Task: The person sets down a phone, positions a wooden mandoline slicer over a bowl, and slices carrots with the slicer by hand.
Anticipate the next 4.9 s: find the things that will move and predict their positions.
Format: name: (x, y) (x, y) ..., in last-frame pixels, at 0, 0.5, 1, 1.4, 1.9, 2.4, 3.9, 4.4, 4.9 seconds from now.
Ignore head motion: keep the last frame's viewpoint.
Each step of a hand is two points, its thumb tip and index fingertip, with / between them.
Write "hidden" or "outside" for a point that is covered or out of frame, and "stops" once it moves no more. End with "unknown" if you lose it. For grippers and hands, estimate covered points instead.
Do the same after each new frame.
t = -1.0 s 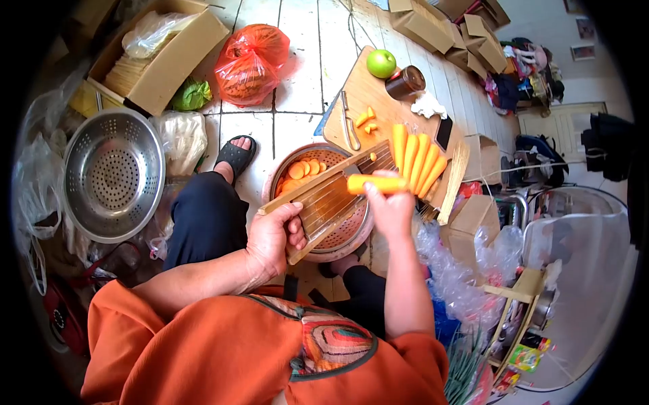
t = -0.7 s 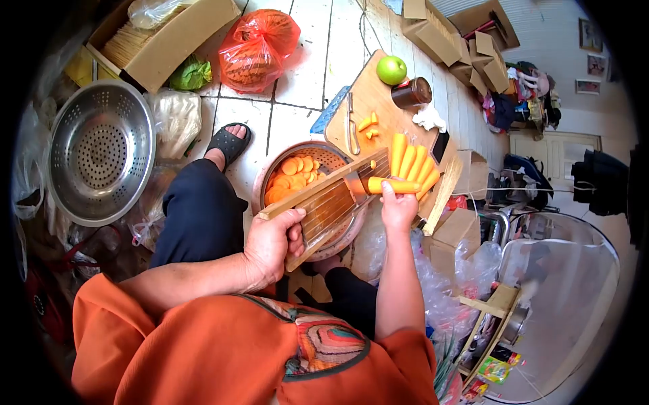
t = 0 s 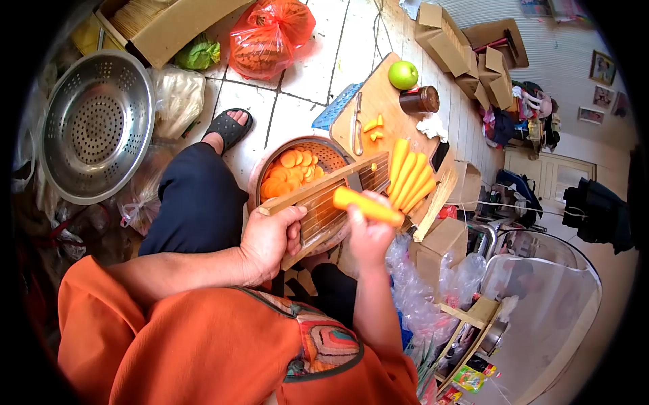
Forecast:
peeled carrot: (368, 207) (388, 188) (383, 193) (378, 193) (354, 212) (365, 201) (351, 218) (367, 202) (381, 192)
right hand: (357, 202)/(369, 191) (369, 188)/(379, 182) (364, 192)/(375, 185) (358, 193)/(370, 184) (338, 204)/(353, 194) (345, 195)/(360, 187) (360, 219)/(373, 211) (371, 203)/(382, 198) (378, 193)/(389, 191)

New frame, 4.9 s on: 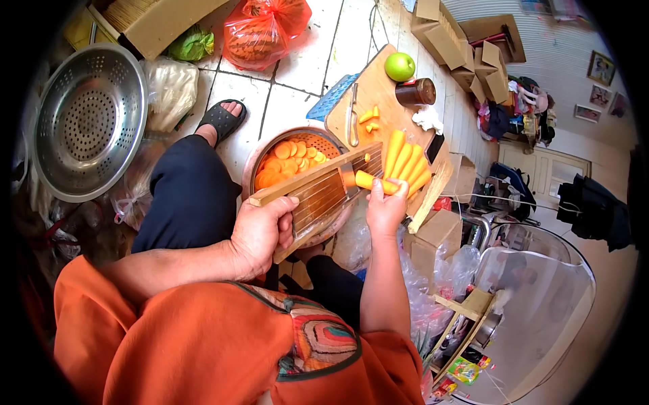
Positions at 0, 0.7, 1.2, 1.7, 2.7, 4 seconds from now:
peeled carrot: (377, 184) (363, 194) (374, 183) (367, 184) (357, 192) (371, 179)
right hand: (374, 185)/(385, 183) (360, 189)/(376, 191) (369, 181)/(380, 184) (363, 181)/(375, 183) (351, 184)/(365, 189) (362, 172)/(374, 180)

